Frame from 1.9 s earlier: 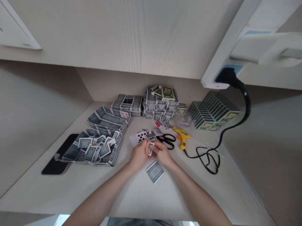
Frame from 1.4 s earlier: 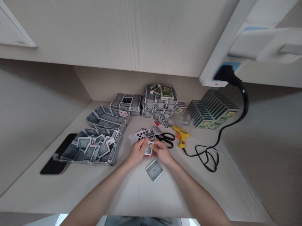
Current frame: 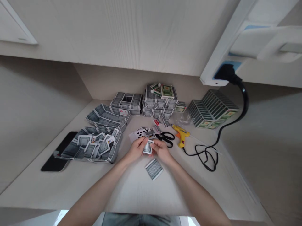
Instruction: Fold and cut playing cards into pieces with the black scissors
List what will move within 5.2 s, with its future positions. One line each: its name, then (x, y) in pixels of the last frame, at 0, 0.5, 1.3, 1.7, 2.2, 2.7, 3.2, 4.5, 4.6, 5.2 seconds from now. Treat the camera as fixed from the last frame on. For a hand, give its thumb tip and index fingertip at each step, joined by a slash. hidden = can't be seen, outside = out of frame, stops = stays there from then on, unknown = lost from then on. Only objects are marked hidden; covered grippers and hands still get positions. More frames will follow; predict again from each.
folded playing card piece: (148, 147) (148, 149) (149, 146) (151, 144) (152, 148) (153, 152) (160, 135) (158, 126) stops
playing card piece with black pips: (150, 133) (150, 133) (150, 133) (150, 133) (150, 133) (150, 133) (148, 136) (151, 141) (151, 144) (154, 148)
left hand: (148, 140)/(147, 146) (147, 142)/(144, 150) (148, 143)/(147, 150) (149, 144)/(146, 152) (150, 147)/(149, 154) (152, 149)/(146, 158) (147, 145)/(143, 150) (151, 149)/(151, 135) (151, 150)/(152, 136) (156, 157)/(155, 138)
right hand: (149, 144)/(150, 148) (148, 145)/(149, 150) (151, 143)/(152, 148) (153, 141)/(154, 147) (152, 144)/(153, 149) (152, 145)/(157, 153) (164, 134)/(163, 140) (156, 145)/(148, 143) (156, 147)/(149, 143) (151, 149)/(148, 146)

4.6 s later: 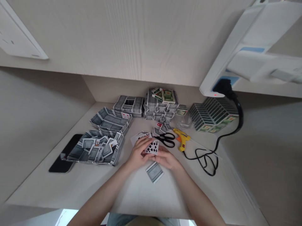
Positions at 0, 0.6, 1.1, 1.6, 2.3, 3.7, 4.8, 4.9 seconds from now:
playing card piece with black pips: (152, 148) (155, 152) (156, 154) (153, 150) (151, 150) (151, 151) (153, 152) (153, 152)
left hand: (153, 154)/(154, 140) (157, 161)/(156, 142) (158, 168)/(156, 144) (156, 161)/(153, 140) (148, 146)/(147, 152) (149, 148)/(147, 153) (151, 149)/(151, 154) (151, 149)/(152, 154)
right hand: (157, 152)/(150, 147) (152, 154)/(150, 149) (153, 155)/(151, 152) (154, 149)/(150, 147) (152, 149)/(149, 146) (152, 149)/(149, 149) (156, 144)/(156, 154) (156, 144)/(156, 154)

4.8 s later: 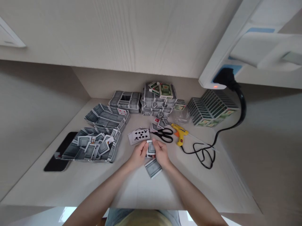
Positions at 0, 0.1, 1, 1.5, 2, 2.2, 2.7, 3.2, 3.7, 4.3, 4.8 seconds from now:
playing card piece with black pips: (151, 148) (151, 148) (149, 147) (149, 146) (149, 145) (150, 143) (141, 137) (146, 145) (146, 144) (144, 138) (142, 138)
left hand: (148, 145)/(149, 150) (149, 145)/(149, 150) (148, 143)/(149, 150) (146, 143)/(145, 150) (147, 144)/(143, 151) (148, 145)/(145, 150) (139, 138)/(137, 144) (145, 143)/(142, 150) (147, 146)/(146, 148) (143, 138)/(141, 145) (142, 138)/(141, 144)
right hand: (154, 140)/(153, 150) (154, 140)/(154, 150) (152, 141)/(150, 151) (151, 141)/(151, 151) (151, 142)/(153, 149) (152, 141)/(154, 149) (146, 160)/(146, 140) (147, 156)/(148, 138) (146, 153)/(148, 138) (156, 131)/(153, 129) (152, 141)/(150, 141)

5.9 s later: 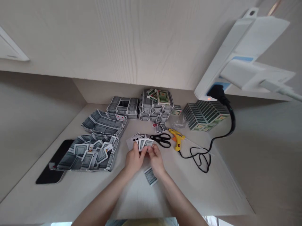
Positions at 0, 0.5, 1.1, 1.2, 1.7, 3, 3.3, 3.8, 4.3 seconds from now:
folded playing card piece: (159, 128) (159, 128) (159, 128) (152, 131) (141, 142) (137, 142) (139, 142) stops
playing card piece with black pips: (143, 144) (144, 144) (143, 144) (141, 143) stops
right hand: (150, 147)/(148, 148) (155, 134)/(156, 133) (161, 131)/(162, 132) (157, 134)/(158, 135) (141, 147)/(145, 149) (144, 155)/(139, 146) (163, 132)/(161, 130) unknown

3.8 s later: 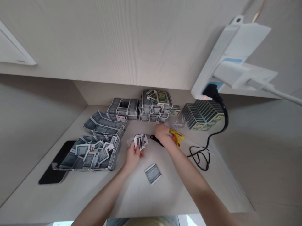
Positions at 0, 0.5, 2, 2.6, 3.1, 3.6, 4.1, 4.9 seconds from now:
folded playing card piece: (140, 143) (140, 143) (140, 144) (144, 149) (149, 146) (148, 147) (149, 147) (132, 135)
playing card piece with black pips: (140, 143) (140, 143) (139, 144) (144, 149) (149, 146) (148, 147) (148, 148) (132, 135)
left hand: (141, 144)/(140, 145) (141, 145)/(141, 145) (139, 145)/(139, 142) (143, 147)/(144, 148) (140, 146)/(144, 142) (147, 151)/(147, 145) (148, 151)/(148, 149) (133, 139)/(131, 139)

